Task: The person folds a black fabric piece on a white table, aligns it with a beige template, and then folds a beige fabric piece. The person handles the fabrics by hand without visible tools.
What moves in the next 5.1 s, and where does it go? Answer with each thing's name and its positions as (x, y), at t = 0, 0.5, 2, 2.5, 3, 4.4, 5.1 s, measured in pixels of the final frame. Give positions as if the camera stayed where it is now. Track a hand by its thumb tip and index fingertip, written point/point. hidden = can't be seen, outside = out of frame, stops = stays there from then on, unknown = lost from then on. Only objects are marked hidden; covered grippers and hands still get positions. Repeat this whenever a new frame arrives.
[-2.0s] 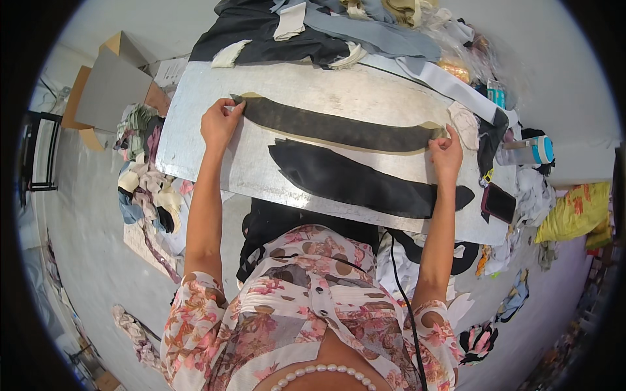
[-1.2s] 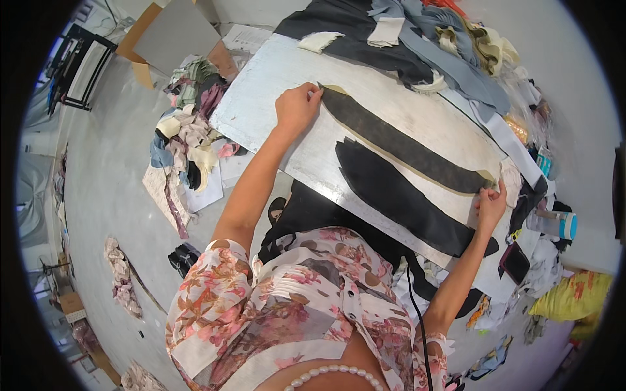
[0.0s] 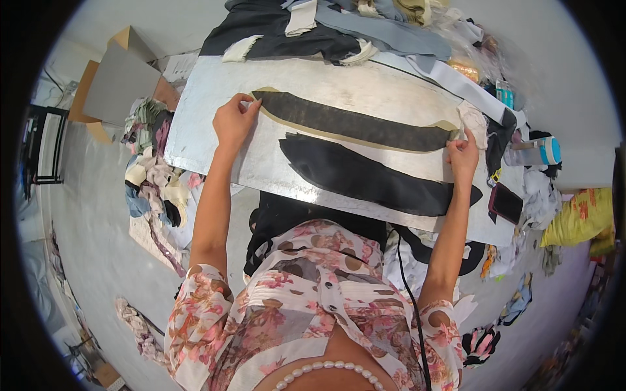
sheer black fabric strip: (354, 125) (354, 125) (415, 140) (374, 199) (376, 194) (373, 191) (374, 188)
left hand: (258, 103)/(249, 101) (280, 125)/(285, 116) (361, 131)/(359, 117) (305, 176)/(303, 172) (303, 170)/(300, 165) (285, 166)/(287, 159) (289, 160)/(287, 156)
right hand: (448, 143)/(463, 128) (449, 143)/(464, 129) (506, 176)/(535, 153) (455, 219)/(474, 199) (453, 211)/(468, 198) (453, 211)/(466, 198) (469, 205)/(484, 198)

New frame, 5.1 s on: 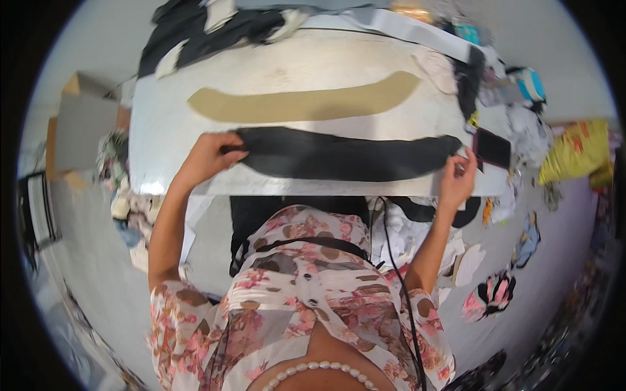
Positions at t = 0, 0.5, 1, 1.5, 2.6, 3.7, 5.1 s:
stack of black fabric strips: (340, 149) (340, 149) (340, 149) (359, 154) (358, 151) (360, 154) (354, 148)
left hand: (242, 155)/(240, 151) (226, 144)/(225, 141) (245, 149)/(232, 135) (245, 158)/(238, 150) (250, 161)/(240, 158) (247, 148)/(241, 129) (249, 138)/(245, 138)
right hand: (450, 159)/(465, 148) (455, 156)/(469, 147) (368, 148)/(372, 137) (283, 153)/(279, 133) (270, 145)/(266, 138) (266, 146)/(256, 119) (275, 184)/(267, 175)

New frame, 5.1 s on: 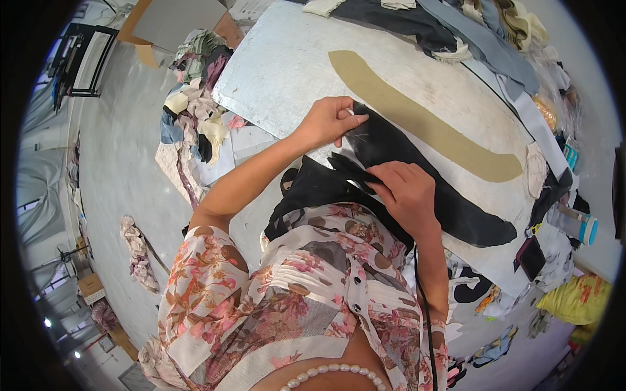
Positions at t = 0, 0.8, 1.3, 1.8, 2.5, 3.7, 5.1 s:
stack of black fabric strips: (432, 186) (430, 189) (431, 191) (430, 188) (432, 193) (412, 183) (424, 186)
left hand: (365, 124)/(359, 120) (349, 144)/(346, 123) (347, 148)/(342, 135) (358, 139)/(363, 118) (353, 133)/(363, 118) (339, 120)/(359, 108) (335, 171)/(344, 162)
right hand: (372, 182)/(374, 171) (374, 179)/(372, 168) (373, 180)/(370, 169) (372, 179)/(370, 166) (373, 155)/(383, 142) (379, 171)/(398, 150) (373, 182)/(368, 170)

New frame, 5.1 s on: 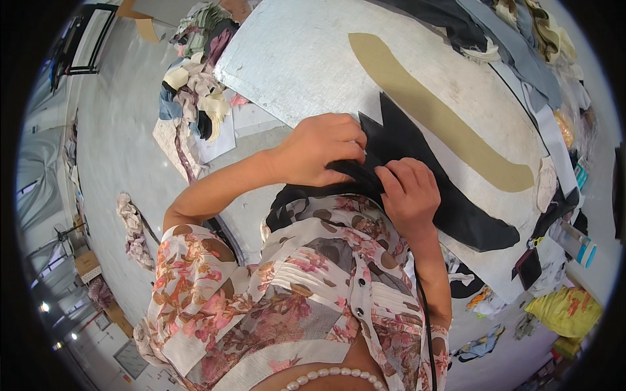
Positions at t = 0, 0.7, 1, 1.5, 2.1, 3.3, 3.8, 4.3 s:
stack of black fabric strips: (440, 191) (440, 187) (447, 192) (453, 197) (434, 183) (421, 172) (394, 109) (462, 156)
left hand: (347, 165)/(358, 156) (365, 138)/(369, 130) (364, 129)/(371, 122) (361, 119)/(373, 110) (365, 119)/(373, 109) (392, 124)/(392, 106) (367, 49)/(353, 15) (371, 85)/(385, 71)
right hand: (386, 180)/(382, 168) (377, 195)/(377, 176) (385, 161)/(395, 137) (389, 167)/(397, 145) (390, 143)/(396, 119) (411, 138)/(428, 91) (438, 184)/(449, 166) (523, 236)/(538, 217)

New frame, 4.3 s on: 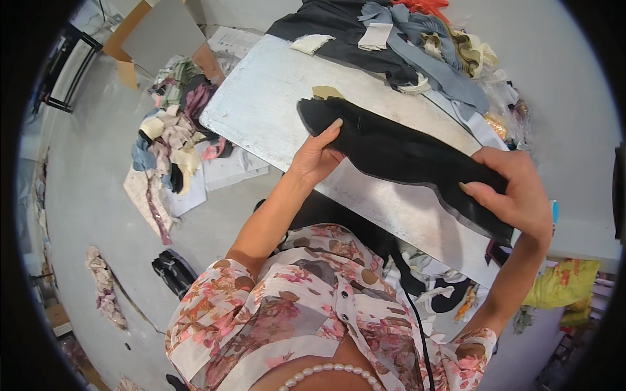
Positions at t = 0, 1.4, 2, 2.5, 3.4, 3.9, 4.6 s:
stack of black fabric strips: (406, 156) (488, 206) (414, 184) (389, 194) (387, 201) (387, 201) (382, 197)
left hand: (333, 123)/(341, 113) (431, 232)/(439, 206) (351, 168)/(361, 159) (344, 166)/(348, 162) (350, 161)/(364, 140) (417, 244)/(442, 221) (433, 213)/(435, 201)
right hand: (466, 190)/(474, 176) (539, 210)/(544, 192) (468, 219)/(477, 206) (429, 228)/(437, 211) (472, 218)/(478, 212) (453, 222)/(445, 234) (441, 236)/(450, 233)

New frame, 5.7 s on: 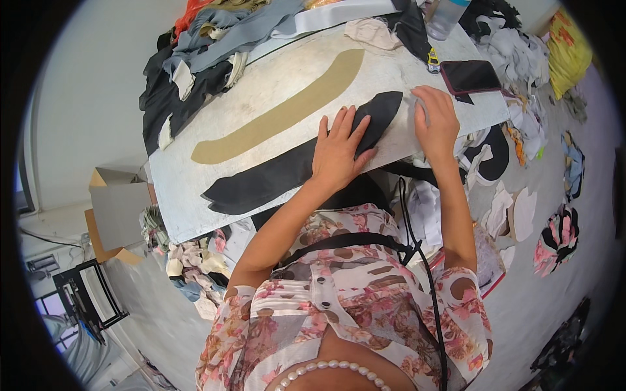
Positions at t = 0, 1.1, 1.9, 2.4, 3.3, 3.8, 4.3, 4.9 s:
stack of black fabric strips: (298, 164) (298, 164) (287, 170) (272, 185) (275, 175) (278, 170) (266, 178) (265, 176)
left hand: (369, 151)/(367, 117) (269, 198)/(259, 171) (240, 203)/(228, 200) (235, 198)/(227, 197) (225, 200)/(215, 195) (236, 190)/(221, 190) (236, 205)/(225, 204) (242, 181)/(228, 175)
right hand: (409, 111)/(407, 95) (366, 154)/(347, 128) (252, 191)/(235, 184) (239, 169)/(235, 159) (246, 193)/(236, 189) (250, 203)/(239, 193) (243, 196)/(228, 193) (256, 191)/(241, 195)

